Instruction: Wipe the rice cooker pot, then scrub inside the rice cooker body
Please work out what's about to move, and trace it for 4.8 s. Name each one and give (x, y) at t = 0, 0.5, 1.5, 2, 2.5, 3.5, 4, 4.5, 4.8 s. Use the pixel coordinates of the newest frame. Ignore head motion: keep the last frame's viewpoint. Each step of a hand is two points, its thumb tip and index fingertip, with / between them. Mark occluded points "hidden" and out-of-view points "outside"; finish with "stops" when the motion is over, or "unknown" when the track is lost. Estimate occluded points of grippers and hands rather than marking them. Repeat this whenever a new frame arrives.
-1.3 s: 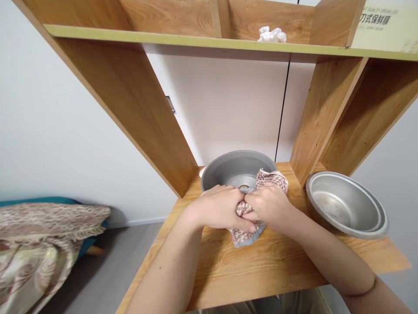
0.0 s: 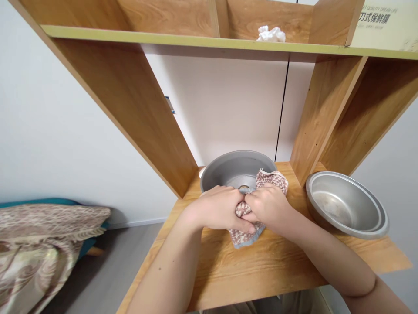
right hand: (240, 215)/(251, 207) (243, 221)/(257, 207) (246, 220)/(259, 205) (241, 220)/(253, 208) (246, 219)/(259, 207) (240, 211)/(247, 208) (247, 219)/(263, 205) (240, 216)/(251, 208) (247, 220)/(260, 206)

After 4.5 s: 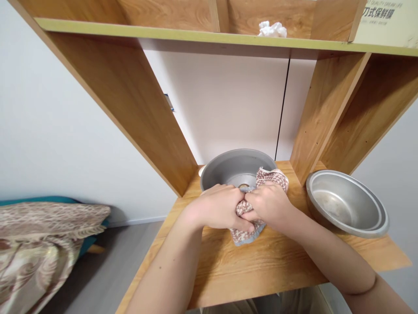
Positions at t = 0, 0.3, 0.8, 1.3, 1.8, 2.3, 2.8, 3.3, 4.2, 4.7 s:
right hand: (239, 215)/(251, 207) (247, 219)/(260, 205) (240, 216)/(251, 207) (243, 214)/(252, 205) (247, 218)/(261, 203) (245, 218)/(259, 204) (240, 216)/(251, 207) (243, 216)/(253, 206) (249, 221)/(260, 201) (241, 214)/(251, 206)

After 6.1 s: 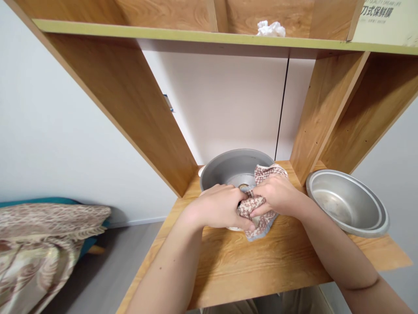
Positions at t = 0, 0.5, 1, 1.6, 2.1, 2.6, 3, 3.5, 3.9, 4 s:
right hand: (249, 219)/(261, 202) (246, 221)/(258, 204) (238, 216)/(249, 206) (240, 215)/(250, 205) (248, 222)/(261, 204) (249, 219)/(263, 203) (240, 216)/(252, 206) (239, 214)/(252, 207) (248, 219)/(263, 202) (244, 220)/(260, 206)

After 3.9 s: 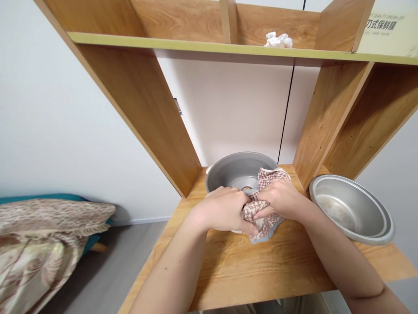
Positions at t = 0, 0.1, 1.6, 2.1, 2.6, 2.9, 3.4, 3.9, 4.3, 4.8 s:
left hand: (258, 234)/(243, 220) (257, 234)/(241, 221) (258, 239)/(241, 226) (261, 239)/(245, 222) (260, 240)/(242, 223) (258, 238)/(243, 222) (260, 234)/(242, 223) (259, 231)/(238, 223) stops
right hand: (252, 221)/(266, 205) (248, 223)/(263, 208) (246, 221)/(260, 209) (253, 222)/(268, 206) (256, 223)/(269, 205) (259, 220)/(270, 204) (250, 220)/(268, 205) (241, 220)/(258, 208) (244, 225)/(262, 208) (249, 221)/(267, 206)

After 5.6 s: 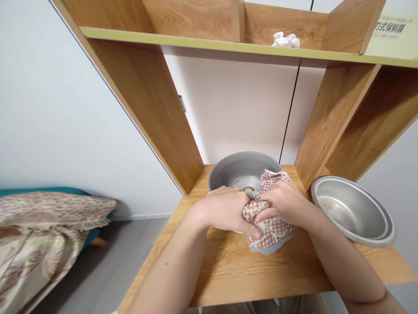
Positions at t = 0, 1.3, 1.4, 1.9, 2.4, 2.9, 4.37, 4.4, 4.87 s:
brown and white checkered cloth: (269, 212) (264, 212) (264, 213) (270, 208) (266, 213) (272, 208) (273, 207) stops
left hand: (261, 239)/(241, 222) (265, 235)/(242, 223) (264, 235)/(242, 224) (265, 237)/(244, 221) (264, 235)/(244, 223) (264, 236)/(244, 218) (254, 222)/(243, 220) stops
right hand: (250, 223)/(267, 209) (247, 215)/(258, 210) (247, 217)/(259, 210) (263, 213)/(269, 211) (252, 216)/(264, 213) (267, 205)/(267, 207) (269, 203)/(272, 208) (269, 203)/(272, 209) (274, 200)/(271, 205)

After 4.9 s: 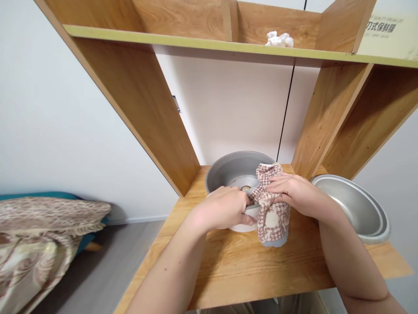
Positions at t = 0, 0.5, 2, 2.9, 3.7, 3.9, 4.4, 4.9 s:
brown and white checkered cloth: (272, 205) (271, 207) (265, 212) (264, 212) (263, 214) (262, 214) (261, 215) (260, 218)
left hand: (253, 223)/(239, 220) (253, 221)/(240, 220) (245, 215)/(237, 221) (243, 215)/(239, 219) (248, 216)/(251, 215) (247, 215)/(252, 211) (250, 215)/(250, 215) (250, 213)/(245, 216)
right hand: (271, 200)/(268, 205) (266, 203)/(269, 210) (261, 206)/(269, 210) (259, 206)/(267, 209) (257, 207)/(263, 209) (257, 208)/(261, 208) (256, 208)/(262, 212) (252, 211)/(259, 212)

